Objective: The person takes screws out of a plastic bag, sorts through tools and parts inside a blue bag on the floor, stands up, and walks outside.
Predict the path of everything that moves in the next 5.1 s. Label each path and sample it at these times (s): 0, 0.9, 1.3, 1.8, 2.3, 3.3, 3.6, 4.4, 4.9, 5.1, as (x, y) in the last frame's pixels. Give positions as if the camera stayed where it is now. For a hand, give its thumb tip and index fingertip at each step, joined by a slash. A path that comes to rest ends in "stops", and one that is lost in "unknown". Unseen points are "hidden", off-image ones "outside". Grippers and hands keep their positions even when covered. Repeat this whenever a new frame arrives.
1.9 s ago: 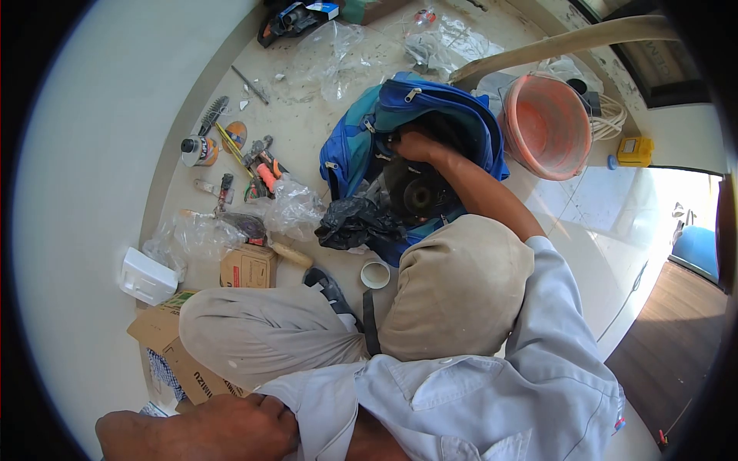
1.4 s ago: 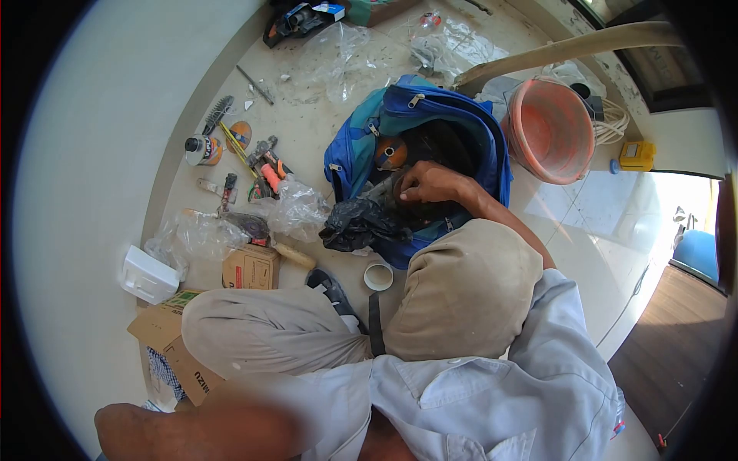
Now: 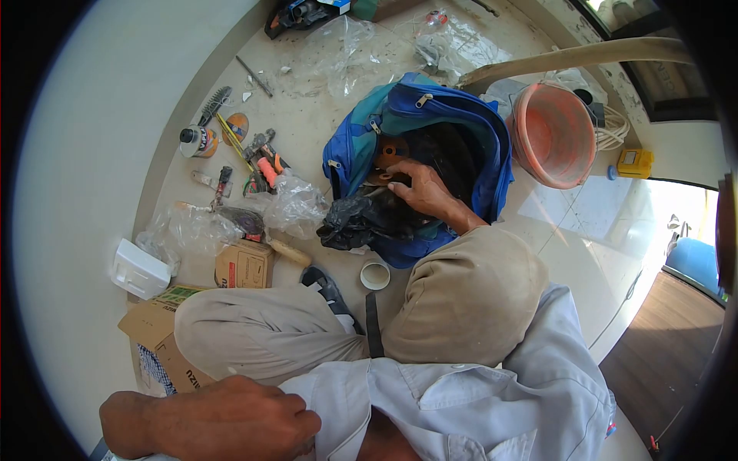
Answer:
left hand: (289, 448)/(295, 430) (223, 321)/(212, 282) (221, 283)/(216, 249) (187, 308)/(193, 284) outside/(218, 453) unknown
right hand: (393, 188)/(391, 174) (499, 328)/(451, 249) (441, 252)/(445, 186) (525, 260)/(515, 224) outside/(520, 431) outside outside outside unknown

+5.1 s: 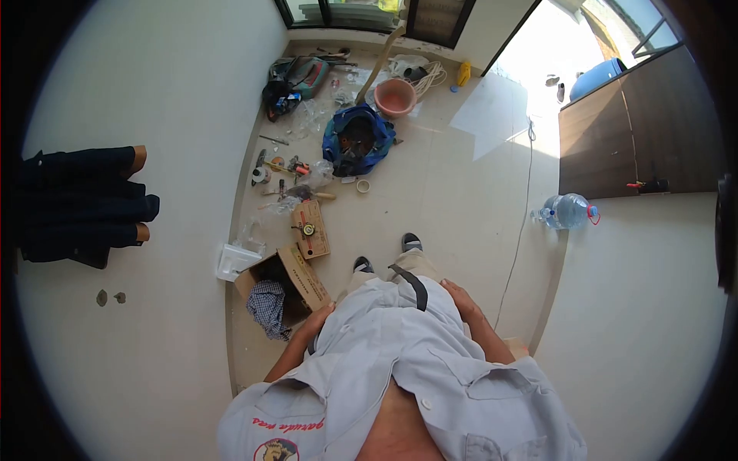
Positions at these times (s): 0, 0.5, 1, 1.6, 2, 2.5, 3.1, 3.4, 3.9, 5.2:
left hand: (332, 306)/(335, 307) (299, 272)/(295, 268) (308, 280)/(305, 273) (308, 312)/(306, 307) (306, 319)/(302, 306) (311, 319)/(310, 302) (315, 345)/(313, 328) (313, 356)/(310, 338) (306, 357)/(304, 339) (329, 311)/(310, 308)
right hand: (444, 283)/(435, 289) (430, 303)/(430, 307) (430, 297)/(429, 299) (437, 307)/(440, 304) (439, 325)/(443, 322) (428, 345)/(420, 343) (438, 326)/(436, 327) (437, 319)/(436, 320) (430, 255)/(432, 259) (302, 237)/(298, 226)

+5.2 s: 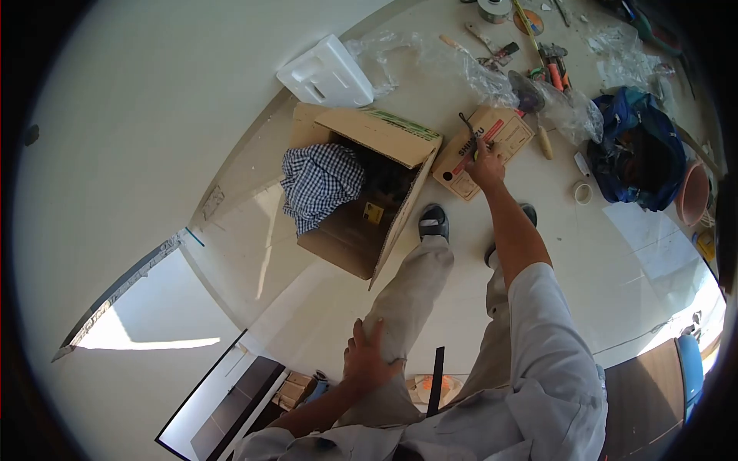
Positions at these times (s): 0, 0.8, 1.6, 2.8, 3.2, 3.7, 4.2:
black and yellow tape measure: (480, 151) (505, 426) outside (451, 455) outside outside hidden
left hand: (399, 361)/(379, 320) (378, 388)/(378, 354) (370, 401)/(371, 390) (478, 403)/(478, 376) (613, 423)/(618, 400) (665, 413)/(669, 396) unknown
right hand: (469, 161)/(480, 139) (518, 439)/(506, 414) outside (468, 460)/(457, 454) (491, 456)/(484, 453) outside (622, 446)/(614, 448)

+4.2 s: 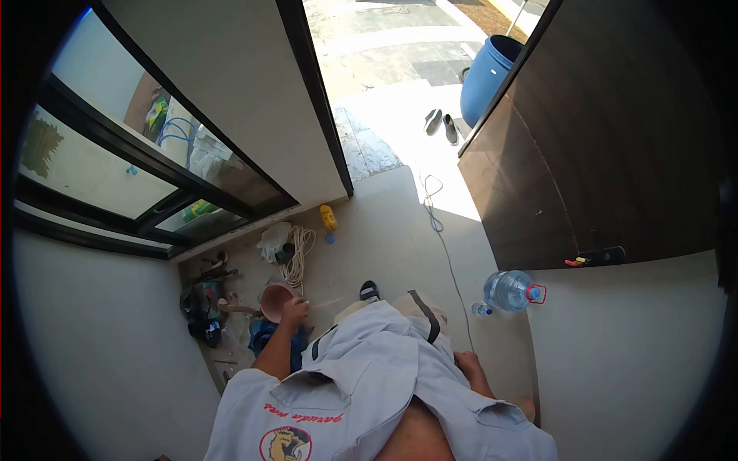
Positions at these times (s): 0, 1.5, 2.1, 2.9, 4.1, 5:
left hand: (308, 303)/(306, 302) (352, 108)/(348, 117) (355, 71)/(351, 79) (289, 30)/(286, 37) outside outside
right hand: (452, 354)/(456, 362) (456, 107)/(466, 116) (429, 46)/(435, 50) (378, 28)/(385, 32) outside outside

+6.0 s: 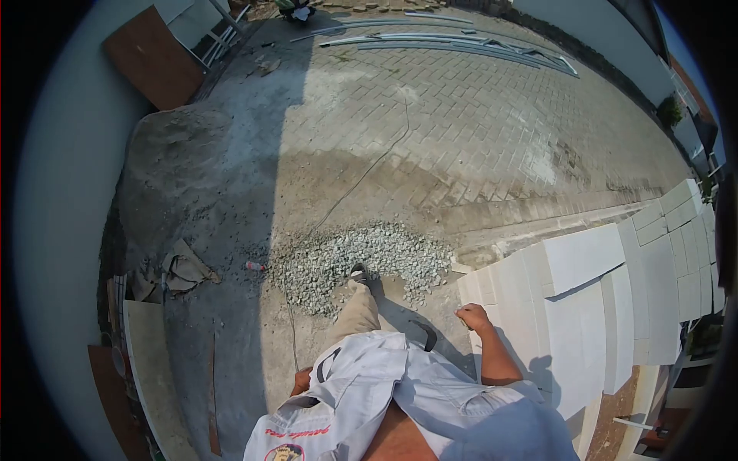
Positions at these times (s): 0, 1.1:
left hand: (315, 369)/(312, 365) (365, 133)/(361, 140)
right hand: (455, 312)/(459, 313) (470, 134)/(471, 140)

